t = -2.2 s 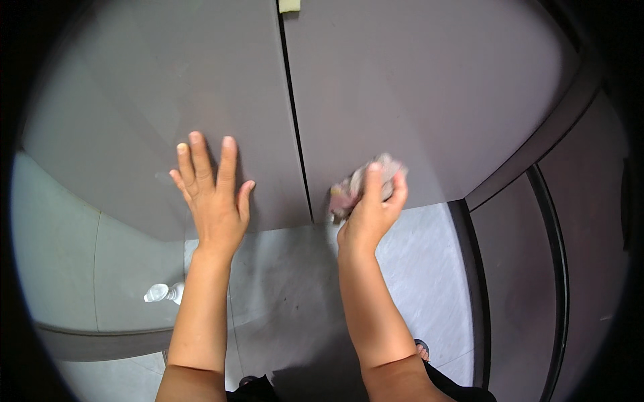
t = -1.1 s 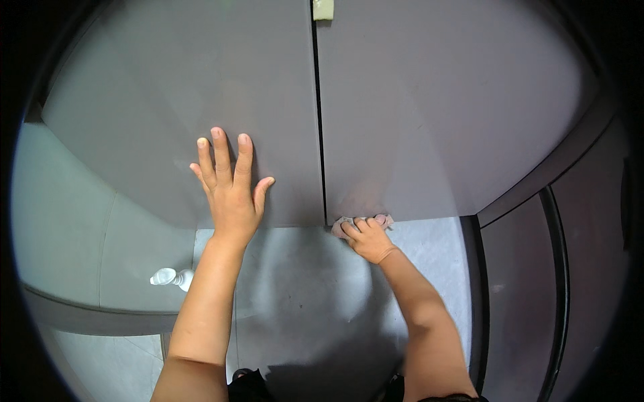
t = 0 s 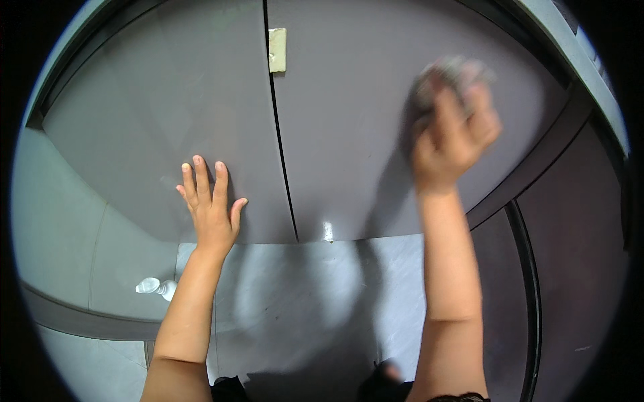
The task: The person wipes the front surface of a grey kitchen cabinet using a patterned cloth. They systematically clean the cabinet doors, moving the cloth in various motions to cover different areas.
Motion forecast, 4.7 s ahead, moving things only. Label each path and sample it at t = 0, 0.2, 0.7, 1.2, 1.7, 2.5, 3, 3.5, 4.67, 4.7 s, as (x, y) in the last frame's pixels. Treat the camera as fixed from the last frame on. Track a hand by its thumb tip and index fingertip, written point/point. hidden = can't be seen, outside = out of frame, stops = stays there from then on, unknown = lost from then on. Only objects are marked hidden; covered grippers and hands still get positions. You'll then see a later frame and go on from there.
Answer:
grey and pink patterned cloth: (451, 84) (350, 222) (324, 135) (361, 9) (341, 212) (427, 84) (379, 198) (344, 197) (431, 224) (429, 223)
right hand: (437, 110)/(431, 86) (344, 239)/(339, 235) (319, 161)/(309, 152) (367, 40)/(343, 19) (340, 227)/(331, 222) (412, 117)/(400, 94) (378, 212)/(375, 208) (336, 210)/(330, 201) (440, 219)/(451, 217) (437, 222)/(447, 220)

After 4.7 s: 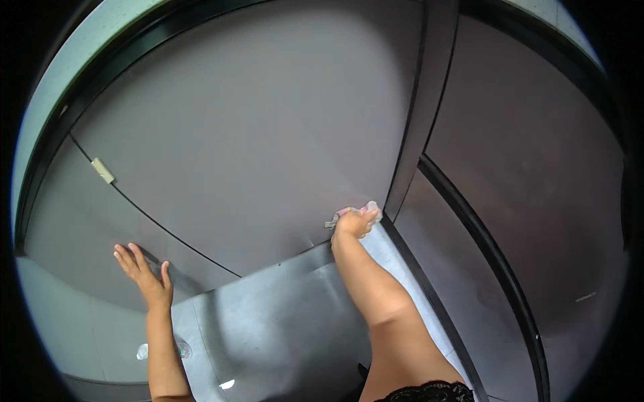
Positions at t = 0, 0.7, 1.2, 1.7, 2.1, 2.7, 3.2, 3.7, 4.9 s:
grey and pink patterned cloth: (358, 214) (352, 166) (346, 181) (347, 168) (352, 164) (359, 122) (364, 119) (361, 123) (281, 167)
left hand: (161, 259)/(131, 242) (166, 261)/(133, 241) (168, 259)/(132, 243) (168, 259)/(131, 244) (166, 259)/(131, 243) (165, 260)/(131, 244) (166, 260)/(130, 244) (165, 260)/(130, 244) (200, 255)/(165, 232)
right hand: (364, 210)/(377, 203) (338, 180)/(344, 157) (339, 189)/(336, 172) (340, 180)/(332, 166) (345, 175)/(338, 160) (350, 136)/(345, 117) (354, 132)/(355, 113) (350, 136)/(351, 116) (279, 180)/(263, 168)

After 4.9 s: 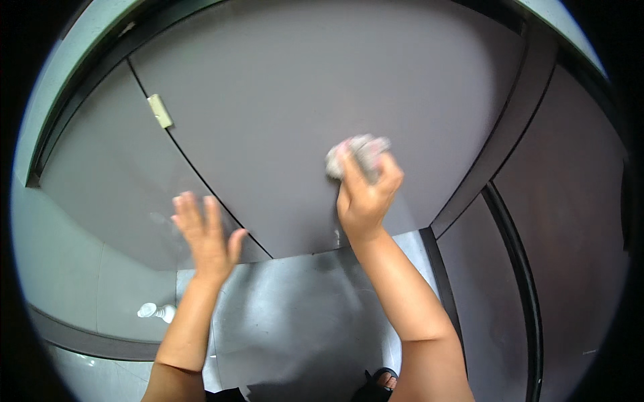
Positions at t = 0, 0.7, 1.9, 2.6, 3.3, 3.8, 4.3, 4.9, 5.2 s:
grey and pink patterned cloth: (357, 158) (321, 191) (195, 236) (151, 218) (73, 185) (139, 225) (158, 246) (195, 243) (162, 207)
left hand: (240, 229)/(209, 197) (256, 253)/(257, 212) (136, 235)/(114, 217) (121, 245)/(111, 230) (119, 243)/(110, 231) (122, 243)/(116, 234) (116, 245)/(124, 240) (158, 244)/(134, 224) (143, 230)/(140, 228)
right hand: (350, 170)/(339, 154) (323, 205)/(315, 198) (202, 254)/(193, 246) (160, 228)/(150, 217) (84, 196)/(79, 196) (148, 236)/(141, 224) (163, 261)/(157, 253) (198, 252)/(190, 248) (171, 228)/(154, 219)

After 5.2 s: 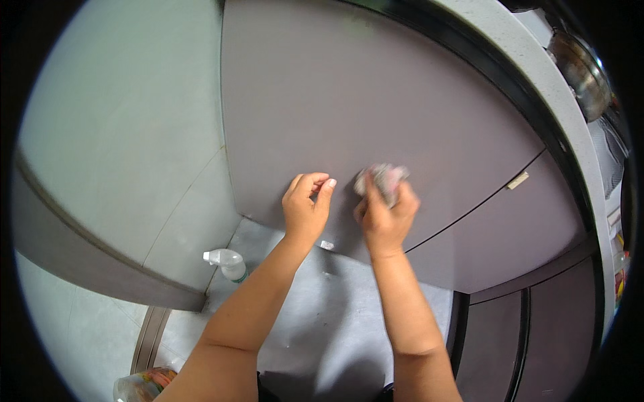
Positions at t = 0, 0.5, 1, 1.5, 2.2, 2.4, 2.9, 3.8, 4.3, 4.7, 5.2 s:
grey and pink patterned cloth: (381, 184) (464, 87) (473, 107) (408, 229) (367, 250) (377, 226) (373, 224) (378, 269) (360, 219) (381, 243) (374, 241)
left hand: (333, 184)/(325, 178) (328, 187)/(301, 151) (331, 195)/(307, 154) (343, 204)/(328, 163) (338, 205)/(334, 168) (336, 203)/(334, 169) (328, 204)/(338, 178) (363, 252)/(371, 250) (380, 229)/(373, 220) (391, 226)/(379, 197) (363, 220)/(345, 226)
right hand: (366, 204)/(364, 187) (433, 116)/(438, 86) (472, 139)/(463, 120) (413, 244)/(410, 231) (368, 261)/(365, 253) (365, 237)/(365, 231) (357, 228)/(361, 233) (391, 260)/(392, 238) (447, 260)/(457, 247) (449, 254)/(464, 245) (452, 255)/(469, 250)

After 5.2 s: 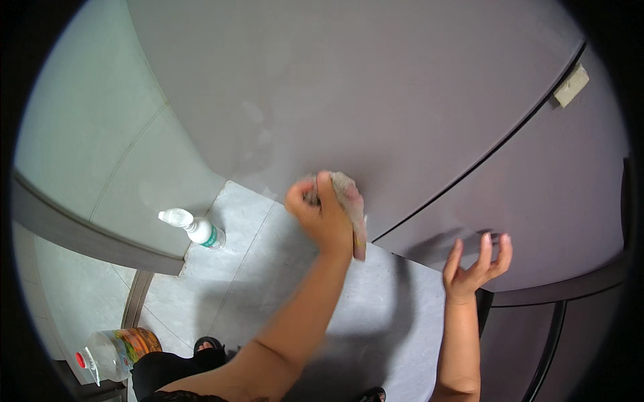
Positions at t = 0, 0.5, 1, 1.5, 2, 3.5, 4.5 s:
grey and pink patterned cloth: (345, 206) (347, 211) (370, 214) (397, 195) (400, 171) (398, 233) (392, 234)
left hand: (323, 173)/(308, 183) (357, 214)/(338, 199) (373, 235)/(386, 221) (390, 209)/(408, 204) (389, 188)/(406, 182) (383, 209)/(377, 212) (384, 211)/(378, 213)
right hand: (465, 239)/(488, 235) (470, 239)/(497, 227) (461, 237)/(493, 225) (443, 225)/(492, 224) (433, 221)/(486, 219) (429, 223)/(482, 220) unknown

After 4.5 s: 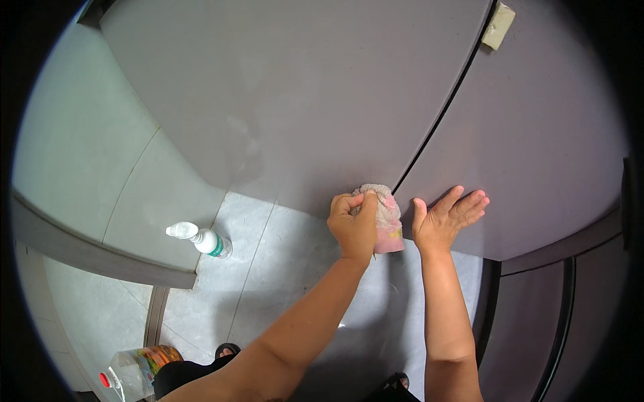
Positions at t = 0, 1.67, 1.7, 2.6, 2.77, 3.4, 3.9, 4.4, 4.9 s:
grey and pink patterned cloth: (379, 215) (325, 197) (324, 199) (286, 173) (292, 178) (298, 194) (299, 178) (288, 155) (278, 182)
left hand: (369, 194)/(364, 197) (317, 178)/(313, 182) (316, 179)/(312, 184) (280, 156)/(271, 155) (282, 162)/(274, 160) (274, 165)/(273, 165) (286, 168)/(284, 165) (279, 148)/(276, 146) (253, 166)/(250, 164)

